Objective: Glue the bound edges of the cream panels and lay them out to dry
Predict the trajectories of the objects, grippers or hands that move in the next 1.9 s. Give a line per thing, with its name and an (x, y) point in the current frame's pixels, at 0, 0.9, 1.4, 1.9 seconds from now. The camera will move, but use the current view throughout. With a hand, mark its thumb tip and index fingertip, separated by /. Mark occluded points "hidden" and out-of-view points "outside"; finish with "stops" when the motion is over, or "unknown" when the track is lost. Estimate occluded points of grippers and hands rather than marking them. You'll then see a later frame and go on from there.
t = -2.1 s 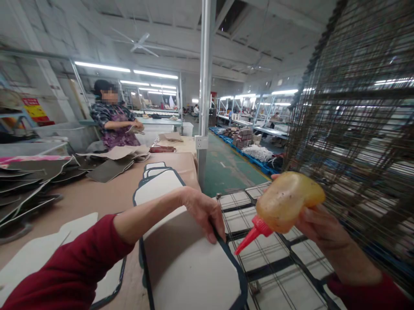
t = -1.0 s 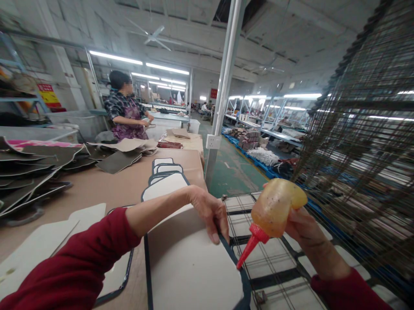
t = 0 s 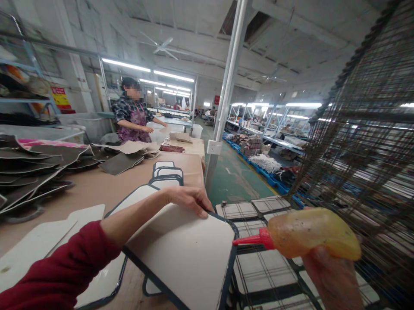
glue squeeze bottle with red nozzle: (305, 234) (300, 245) (302, 249) (304, 254)
cream panel with dark bound edge: (176, 245) (169, 238) (167, 230) (174, 241)
left hand: (209, 225)/(209, 229) (203, 207)/(202, 213) (197, 199)/(199, 201) (197, 197)/(199, 198)
right hand: (312, 235)/(315, 211) (292, 249)/(298, 221) unknown

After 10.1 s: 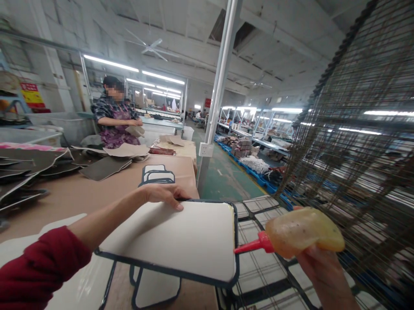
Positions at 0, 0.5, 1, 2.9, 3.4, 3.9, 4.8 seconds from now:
glue squeeze bottle with red nozzle: (299, 233) (301, 240) (300, 245) (266, 242) (256, 249) (266, 233) (252, 235)
cream panel with dark bound edge: (172, 239) (171, 230) (180, 231) (187, 224) (191, 216) (192, 210) (199, 227)
left hand: (185, 213)/(195, 214) (182, 208)/(191, 209) (187, 208)/(194, 209) (193, 196)/(193, 198) (197, 191)/(193, 191) (196, 187)/(191, 188) (201, 205)/(199, 201)
right hand: (303, 237)/(294, 212) (298, 243)/(301, 225) (297, 245)/(315, 236) (261, 246)/(274, 234) (254, 256)/(264, 239) (266, 234)/(265, 227) unknown

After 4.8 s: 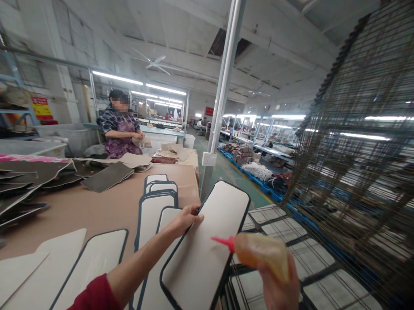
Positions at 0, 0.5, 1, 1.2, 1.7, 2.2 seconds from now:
glue squeeze bottle with red nozzle: (264, 255) (256, 256) (296, 246) (292, 240) (281, 236) (270, 232)
cream panel with dark bound edge: (206, 245) (203, 244) (199, 248) (211, 250) (219, 253) (214, 258)
left hand: (207, 220)/(205, 215) (203, 218)/(204, 214) (201, 224)/(205, 213) (206, 232)/(208, 224) (212, 242)/(212, 234) (208, 243)/(211, 234)

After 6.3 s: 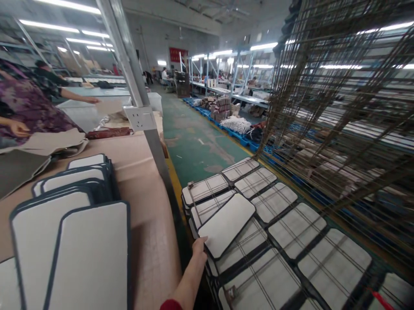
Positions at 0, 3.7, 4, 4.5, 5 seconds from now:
cream panel with dark bound edge: (226, 224) (241, 170) stops
cream panel with dark bound edge: (92, 263) (105, 280) (108, 294) outside outside
left hand: (207, 238)/(205, 238) (77, 257)/(72, 250) (71, 269)/(92, 250) outside unknown

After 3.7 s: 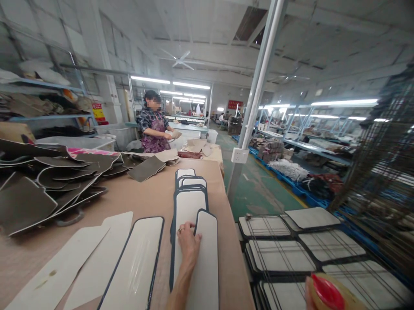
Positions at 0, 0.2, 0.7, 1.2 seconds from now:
cream panel with dark bound edge: (203, 263) (224, 269) (227, 291) outside
left hand: (197, 233)/(195, 227) (220, 235)/(223, 231) outside outside

